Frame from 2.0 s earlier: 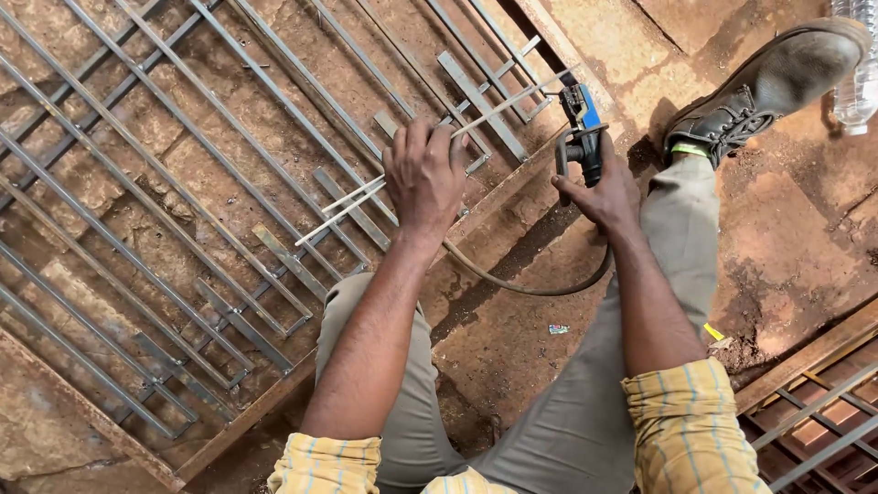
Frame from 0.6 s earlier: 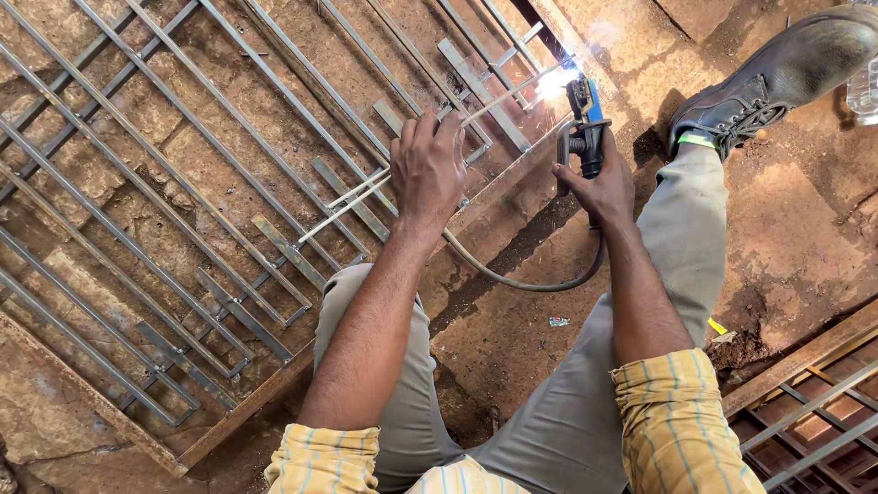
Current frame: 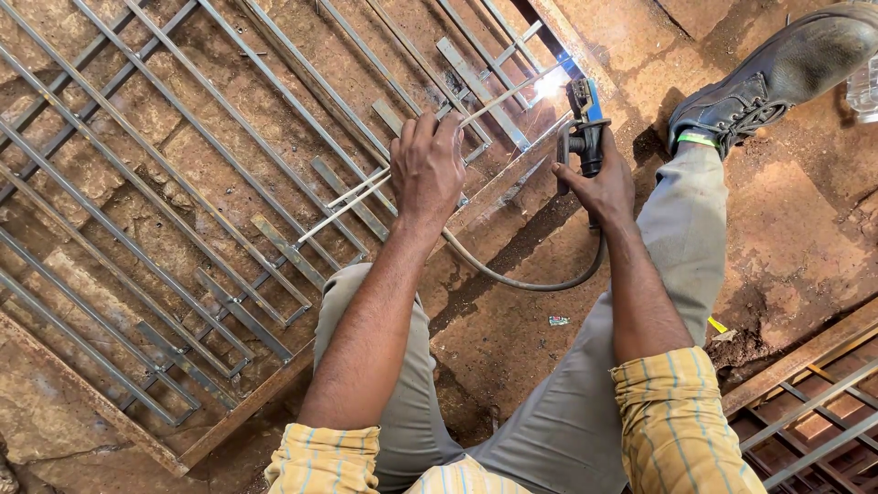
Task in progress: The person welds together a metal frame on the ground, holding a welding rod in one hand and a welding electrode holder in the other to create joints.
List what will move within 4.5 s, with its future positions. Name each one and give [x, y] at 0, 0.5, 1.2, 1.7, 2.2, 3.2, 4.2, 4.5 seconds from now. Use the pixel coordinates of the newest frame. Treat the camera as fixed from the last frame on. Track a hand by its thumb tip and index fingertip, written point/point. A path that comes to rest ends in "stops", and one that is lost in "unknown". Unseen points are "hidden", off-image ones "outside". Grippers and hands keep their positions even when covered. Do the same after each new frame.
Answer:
welding electrode holder: [586, 123] [585, 123] [566, 132] [563, 134] [565, 133] [565, 135] [602, 198] [599, 212]
welding rod: [436, 143] [430, 144] [432, 140] [430, 140] [434, 141] [430, 145] [316, 234] [333, 266]
left hand: [450, 137]/[451, 119] [439, 143]/[448, 120] [435, 141]/[450, 117] [436, 141]/[453, 118] [437, 141]/[450, 119] [439, 144]/[449, 122] [325, 218]/[317, 204] [340, 264]/[335, 247]
right hand: [555, 172]/[606, 125] [554, 171]/[597, 124] [539, 180]/[586, 133] [537, 181]/[569, 140] [540, 182]/[574, 138] [539, 182]/[579, 134] [599, 191]/[614, 173] [599, 203]/[610, 188]

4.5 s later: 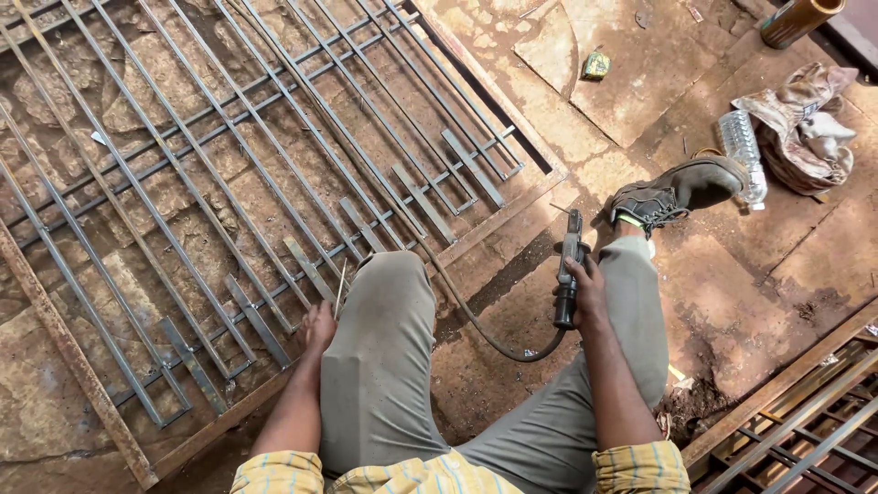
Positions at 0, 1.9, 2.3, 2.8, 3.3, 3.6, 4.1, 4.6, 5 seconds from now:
welding electrode holder: [568, 269] hidden [559, 270] [544, 241] [553, 255] [549, 243] [531, 214] [522, 226] [517, 227]
welding rod: [336, 305] [321, 264] stops
short rusty angle iron piece: hidden outside outside [196, 438] [370, 101] [481, 186] [488, 215] [494, 203] [491, 203]
left hand: [335, 317]/[331, 301] outside outside [214, 420]/[186, 433] [359, 108]/[352, 104] [483, 191]/[465, 185] [495, 226]/[479, 230] [495, 215]/[478, 221] [495, 219]/[479, 225]

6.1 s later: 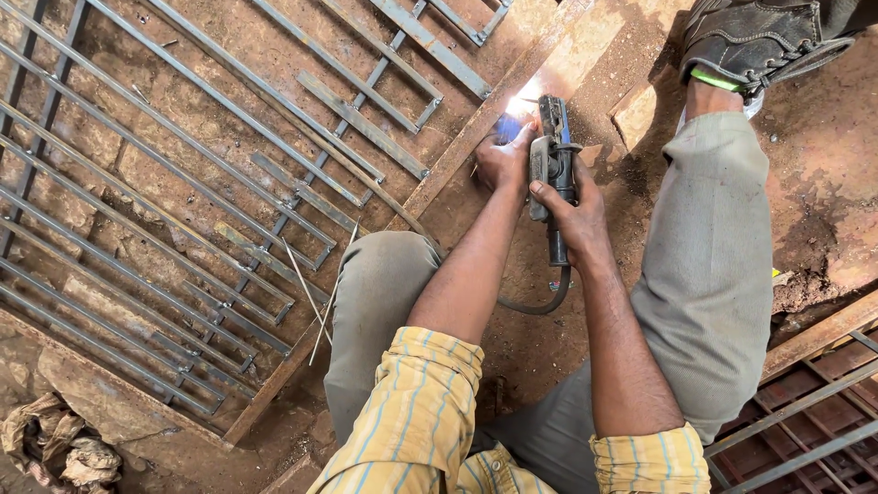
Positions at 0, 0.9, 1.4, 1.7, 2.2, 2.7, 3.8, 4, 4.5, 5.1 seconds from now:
welding electrode holder: [554, 172] [551, 173] [579, 166] [593, 163] [596, 165] [566, 166] [533, 296] [526, 283] [525, 270] [519, 244]
welding rod: [309, 294] [309, 294] [309, 294] [309, 294] [309, 294] hidden [295, 293] [296, 295] [268, 323] [263, 354]
short rusty angle iron piece: [513, 129] [512, 133] [525, 134] [525, 135] [526, 135] [500, 140] [528, 143] stops
left hand: [535, 128]/[512, 134] [536, 128]/[523, 136] [531, 132]/[509, 142] [537, 136]/[514, 148] [554, 150]/[518, 155] [504, 139]/[487, 147] [312, 281]/[297, 268] [313, 286]/[299, 275] [276, 280]/[262, 268] [334, 261]/[330, 248]
right hand: [535, 189]/[569, 156] [535, 187]/[557, 156] [568, 170]/[592, 146] [588, 164]/[612, 148] [591, 168]/[612, 150] [566, 162]/[578, 144] [541, 325]/[518, 293] [542, 294]/[520, 283] [517, 282]/[522, 264] [520, 284]/[536, 258]

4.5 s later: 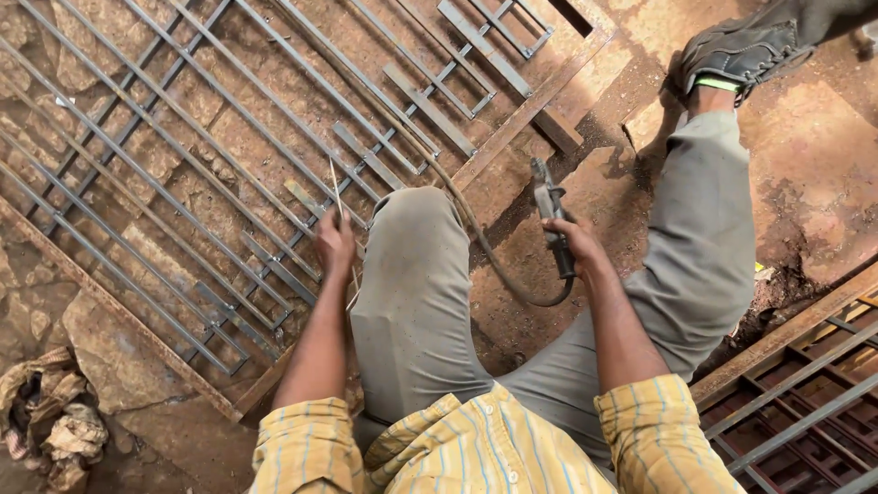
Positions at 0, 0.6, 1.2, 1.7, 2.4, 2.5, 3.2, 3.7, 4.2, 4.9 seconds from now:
welding electrode holder: [551, 217] [544, 208] [544, 218] [545, 217] [557, 189] [555, 189] [545, 172] stops
welding rod: [343, 226] [396, 140] [400, 129] [414, 111] [408, 115] [410, 114] stops
left hand: [346, 212]/[334, 204] [435, 123]/[432, 117] [445, 111]/[442, 111] [446, 100]/[454, 102] [438, 106]/[455, 95] [441, 106]/[454, 99] [452, 112]/[460, 106] stops
right hand: [546, 221]/[548, 216] [545, 238]/[557, 224] [546, 243]/[555, 236] [546, 244]/[564, 231] [554, 191]/[555, 191] [547, 191]/[555, 186] [530, 187]/[545, 175] [532, 187]/[556, 174] [533, 185]/[556, 174] [532, 183]/[549, 173]

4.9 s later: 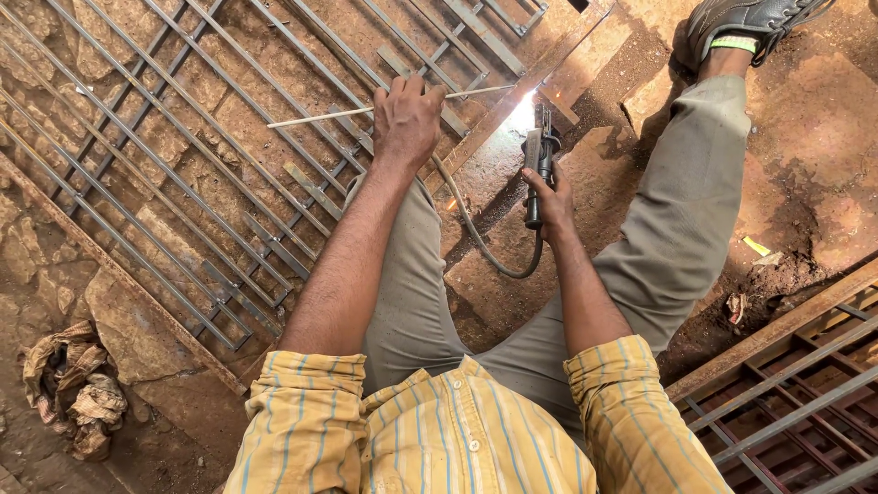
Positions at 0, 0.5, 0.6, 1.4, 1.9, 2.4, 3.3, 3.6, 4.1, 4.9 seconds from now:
welding electrode holder: [539, 162] [538, 161] [538, 162] [540, 159] [540, 158] [541, 156] [542, 154] [542, 154] [558, 140] [567, 133]
right hand: [526, 174]/[548, 161] [526, 172]/[548, 159] [526, 171]/[547, 158] [529, 168]/[551, 156] [530, 166]/[553, 153] [531, 164]/[555, 151] [532, 163]/[555, 149] [531, 161]/[557, 149] [551, 138]/[567, 138] [567, 126]/[567, 135]

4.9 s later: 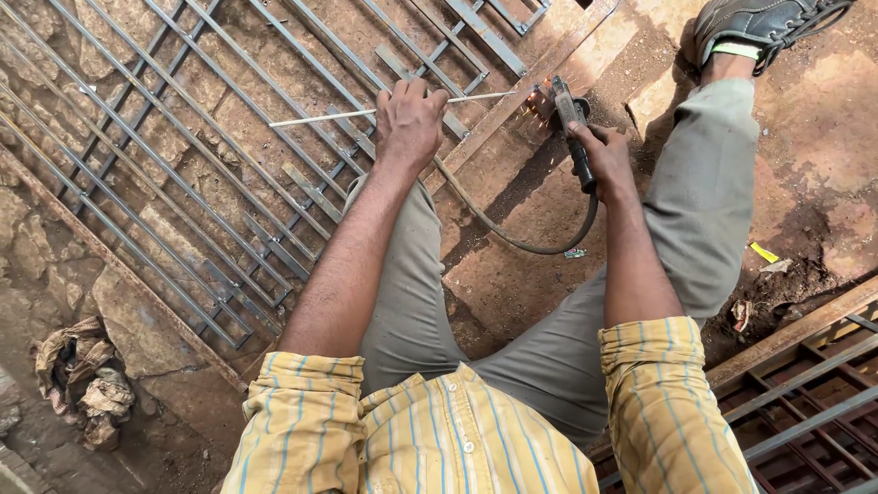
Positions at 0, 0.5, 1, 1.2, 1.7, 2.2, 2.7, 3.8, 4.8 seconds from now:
welding electrode holder: [573, 133] [578, 134] [571, 121] [569, 119] [639, 102] [539, 204] [514, 211] stops
welding rod: [392, 108] [389, 107] [392, 108] [390, 106] [391, 102] [390, 99] [409, 100] [414, 103] [422, 93]
left hand: [436, 105]/[440, 106] [437, 108]/[440, 105] [433, 103]/[439, 100] [432, 103]/[439, 101] [442, 94]/[436, 96] [442, 91]/[437, 90] [463, 107]/[453, 103] [468, 115]/[457, 111] [471, 117]/[474, 108]
right hand: [573, 126]/[573, 135] [576, 124]/[577, 126] [561, 132]/[584, 120] [560, 131]/[584, 117] [645, 135]/[627, 111] [548, 233]/[531, 206] [523, 215]/[508, 217] [513, 222]/[509, 219] [524, 208]/[514, 213]

